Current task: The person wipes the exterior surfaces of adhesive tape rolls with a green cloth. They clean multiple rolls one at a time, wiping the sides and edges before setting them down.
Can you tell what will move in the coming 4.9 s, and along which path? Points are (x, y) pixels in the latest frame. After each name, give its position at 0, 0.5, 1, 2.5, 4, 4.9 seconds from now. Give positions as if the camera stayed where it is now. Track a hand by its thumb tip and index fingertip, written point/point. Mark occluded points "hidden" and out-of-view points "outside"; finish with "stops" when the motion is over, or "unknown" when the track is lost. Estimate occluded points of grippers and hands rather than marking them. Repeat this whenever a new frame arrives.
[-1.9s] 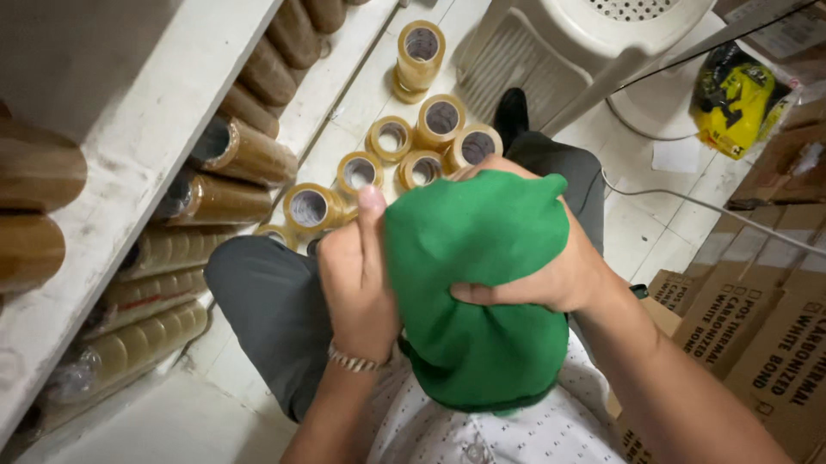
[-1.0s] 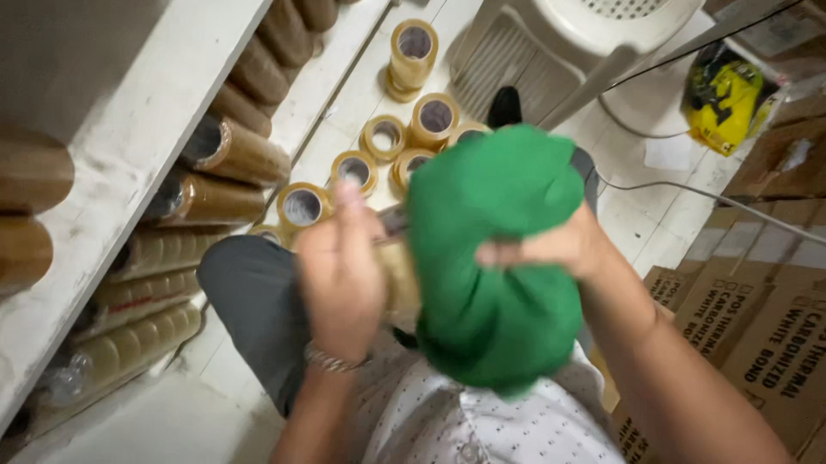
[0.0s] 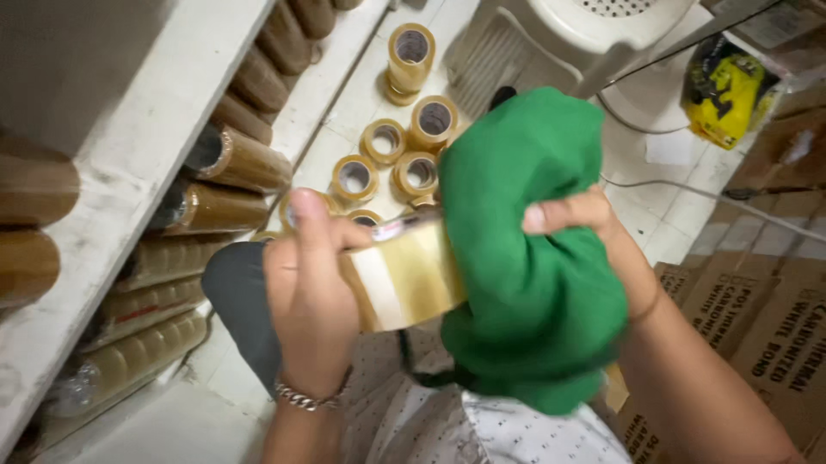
green cloth: (532, 247) (482, 272) (513, 260) (503, 269) (487, 273) (498, 272)
clear yellowish tape roll: (403, 268) (385, 268) (421, 268) (415, 275) hidden (412, 262)
left hand: (322, 206)/(388, 260) (328, 199)/(377, 255) (360, 207)/(405, 262) (377, 209)/(399, 283) (362, 197)/(390, 278) (380, 208)/(375, 288)
right hand: (529, 236)/(507, 188) (474, 276)/(468, 186) (499, 248)/(479, 180) (497, 252)/(483, 185) (460, 278)/(468, 173) (493, 258)/(480, 199)

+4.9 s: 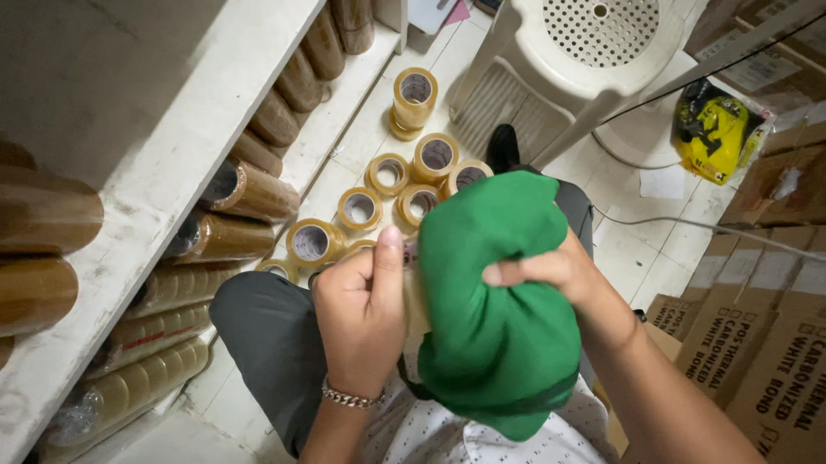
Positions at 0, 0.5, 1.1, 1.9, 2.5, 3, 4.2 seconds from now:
green cloth: (497, 299) (494, 275) (507, 285) (487, 299) (503, 285) (500, 275) (491, 215)
clear yellowish tape roll: (416, 290) (409, 270) (400, 274) (395, 287) (380, 284) (381, 267) (367, 227)
left hand: (386, 239)/(380, 315) (364, 218)/(388, 293) (352, 219)/(375, 279) (365, 233)/(352, 300) (341, 233)/(332, 301) (345, 217)/(332, 291) (334, 172)/(346, 218)
right hand: (492, 286)/(479, 229) (483, 266)/(478, 205) (476, 271)/(477, 200) (488, 277)/(470, 236) (499, 264)/(478, 221) (503, 253)/(485, 210) (484, 204)/(464, 171)

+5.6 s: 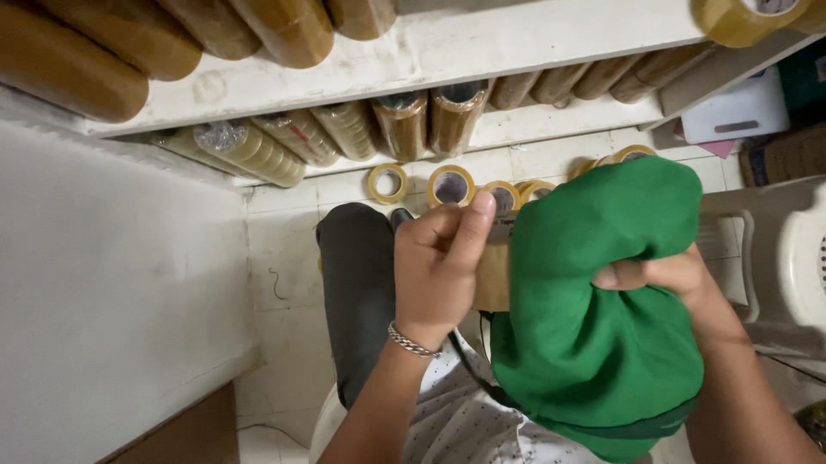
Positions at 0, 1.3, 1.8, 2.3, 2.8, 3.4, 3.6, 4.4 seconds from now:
green cloth: (596, 303) (499, 325) (510, 330) (553, 309) (565, 319) (540, 336) (567, 321) (595, 300)
clear yellowish tape roll: (493, 264) (327, 319) (356, 343) (366, 356) (377, 351) (396, 337) stops
left hand: (486, 207)/(449, 268) (334, 317)/(331, 369) (333, 306)/(340, 357) (355, 310)/(337, 360) (368, 310)/(358, 362) (366, 303)/(393, 326) (370, 293)/(383, 339) (371, 297)/(356, 350)
right hand: (607, 283)/(600, 245) (509, 302)/(492, 257) (522, 311)/(503, 265) (570, 300)/(556, 261) (577, 304)/(539, 253) (511, 326)/(529, 252) (584, 303)/(589, 281) (607, 269)/(601, 255)

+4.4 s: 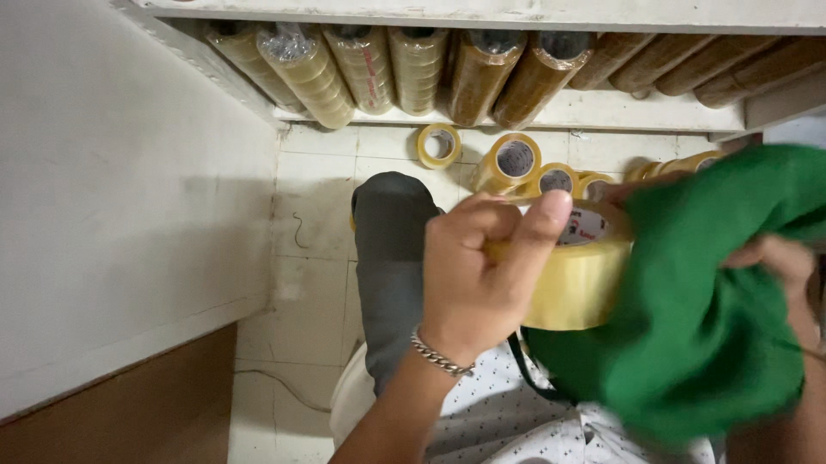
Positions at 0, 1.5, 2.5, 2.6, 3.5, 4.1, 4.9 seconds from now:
green cloth: (690, 296) (660, 303) (681, 298) (713, 281) (718, 308) (724, 336) (665, 321)
clear yellowish tape roll: (568, 264) (575, 256) (571, 251) (578, 251) (629, 265) (615, 280) (617, 280)
left hand: (560, 209)/(495, 282) (576, 195)/(540, 264) (552, 173)/(508, 254) (544, 169)/(503, 256) (602, 188)/(542, 264) (587, 189)/(547, 273) (612, 207)/(552, 281)
right hand: (715, 265)/(709, 248) (654, 309)/(686, 214) (682, 290)/(690, 235) (714, 269)/(686, 230) (714, 296)/(708, 249) (754, 308)/(655, 248) (671, 319)/(666, 278)

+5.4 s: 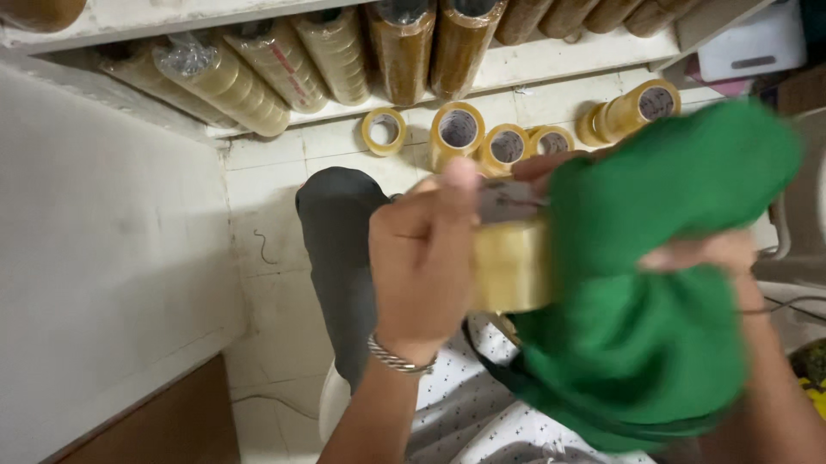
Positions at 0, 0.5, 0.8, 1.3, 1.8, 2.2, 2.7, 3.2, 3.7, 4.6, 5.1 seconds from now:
green cloth: (645, 273) (649, 273) (616, 258) (660, 224) (641, 224) (673, 234) (670, 241) (599, 256) (636, 258) (662, 267) (677, 264)
clear yellowish tape roll: (506, 247) (531, 252) (529, 238) (526, 218) (532, 230) (526, 225) (530, 225) (493, 215) (505, 239) (539, 241) (531, 241)
left hand: (470, 176)/(457, 256) (517, 169)/(482, 257) (496, 159)/(471, 244) (514, 162)/(486, 240) (499, 168)/(469, 248) (459, 147)/(468, 241) (477, 157)/(482, 253) (470, 151)/(459, 241) (455, 170)/(444, 254) (510, 166)/(486, 264) (458, 158)/(476, 253)
right hand: (670, 210)/(631, 216) (635, 262)/(618, 210) (608, 268)/(620, 196) (655, 214)/(663, 159) (620, 237)/(625, 148) (665, 216)/(584, 161) (653, 251)/(638, 195) (571, 292)/(592, 172) (620, 264)/(610, 201) (651, 251)/(621, 185) (672, 234)/(594, 175)

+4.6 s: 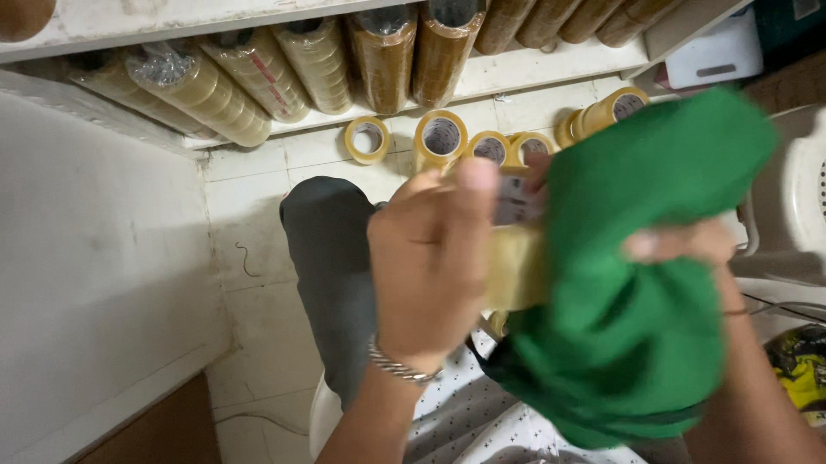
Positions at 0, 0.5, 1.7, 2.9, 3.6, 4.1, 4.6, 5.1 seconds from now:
green cloth: (635, 264) (648, 261) (614, 264) (659, 260) (651, 275) (692, 272) (682, 259) (614, 282)
clear yellowish tape roll: (514, 245) (507, 246) (507, 240) (520, 244) (555, 244) (539, 250) (546, 243) (506, 250)
left hand: (482, 173)/(463, 270) (431, 166)/(454, 259) (482, 162)/(466, 253) (455, 162)/(485, 244) (534, 170)/(511, 256) (455, 168)/(486, 256) (493, 175)/(492, 261) (470, 166)/(450, 254)
right hand: (624, 249)/(592, 186) (641, 232)/(565, 177) (594, 278)/(566, 186) (648, 260)/(624, 210) (650, 258)/(608, 195) (696, 241)/(569, 183) (680, 248)/(584, 172) (627, 277)/(628, 227)

